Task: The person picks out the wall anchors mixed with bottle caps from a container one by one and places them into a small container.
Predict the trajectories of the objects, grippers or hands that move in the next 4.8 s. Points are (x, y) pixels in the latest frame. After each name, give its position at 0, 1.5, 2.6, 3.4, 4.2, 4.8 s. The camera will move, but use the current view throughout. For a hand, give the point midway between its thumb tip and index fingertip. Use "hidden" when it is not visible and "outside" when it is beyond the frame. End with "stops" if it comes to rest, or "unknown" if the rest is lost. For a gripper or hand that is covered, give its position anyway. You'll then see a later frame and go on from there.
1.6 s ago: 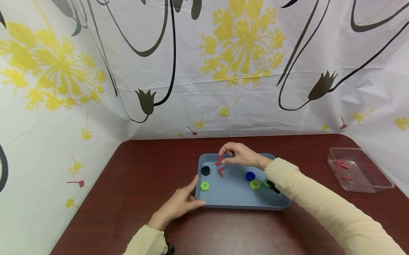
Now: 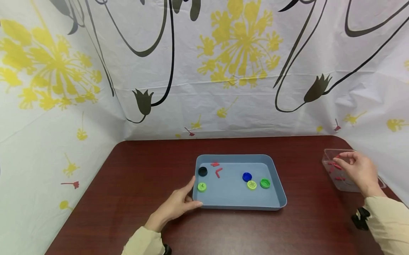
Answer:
red wall anchor: (217, 175) (217, 175) (217, 175) (217, 175) (218, 169) (233, 157)
right hand: (340, 158) (250, 153) (219, 173) (219, 175) (221, 170) (236, 158)

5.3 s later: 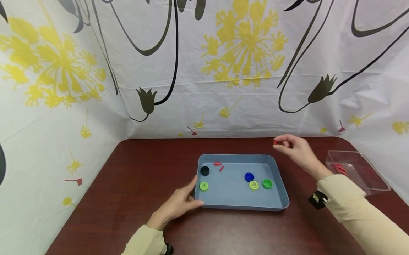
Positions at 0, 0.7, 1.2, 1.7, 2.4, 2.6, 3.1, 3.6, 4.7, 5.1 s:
red wall anchor: (275, 142) (335, 157) (337, 162) hidden hidden hidden hidden hidden hidden hidden
right hand: (278, 144) (339, 157) (344, 162) (344, 159) (267, 151) (250, 154) (231, 160) (226, 166) (225, 169) (226, 170)

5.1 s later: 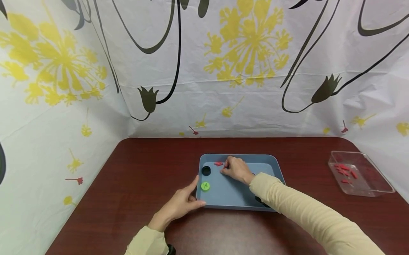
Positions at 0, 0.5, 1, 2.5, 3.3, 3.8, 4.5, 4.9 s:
red wall anchor: (224, 169) (225, 164) (233, 153) (349, 159) hidden hidden hidden hidden
right hand: (227, 170) (228, 167) (238, 154) (355, 161) (322, 143) (270, 142) (234, 159) (226, 167)

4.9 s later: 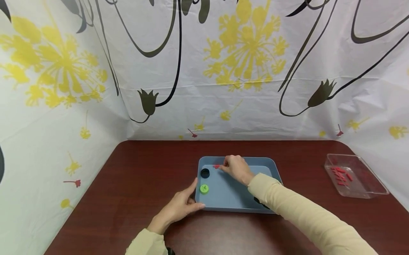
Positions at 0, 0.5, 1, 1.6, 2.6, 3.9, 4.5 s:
red wall anchor: (218, 167) (218, 167) (218, 167) (219, 167) (219, 167) (221, 164) (255, 150)
right hand: (225, 169) (222, 169) (222, 169) (222, 169) (222, 168) (226, 166) (259, 152)

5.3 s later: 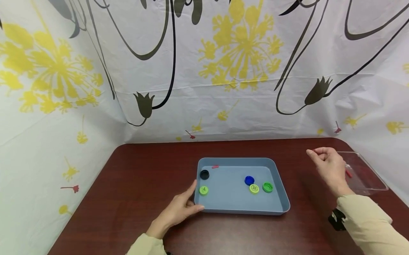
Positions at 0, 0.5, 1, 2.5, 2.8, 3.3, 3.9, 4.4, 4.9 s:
red wall anchor: (311, 151) (340, 161) (345, 169) hidden hidden hidden hidden hidden hidden
right hand: (315, 152) (346, 162) (350, 170) (253, 149) (236, 155) (224, 166) (222, 170) stops

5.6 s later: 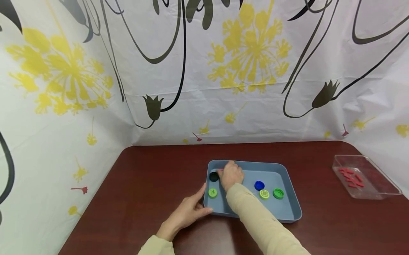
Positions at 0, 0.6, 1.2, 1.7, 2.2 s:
red wall anchor: hidden hidden hidden (223, 173) (230, 164)

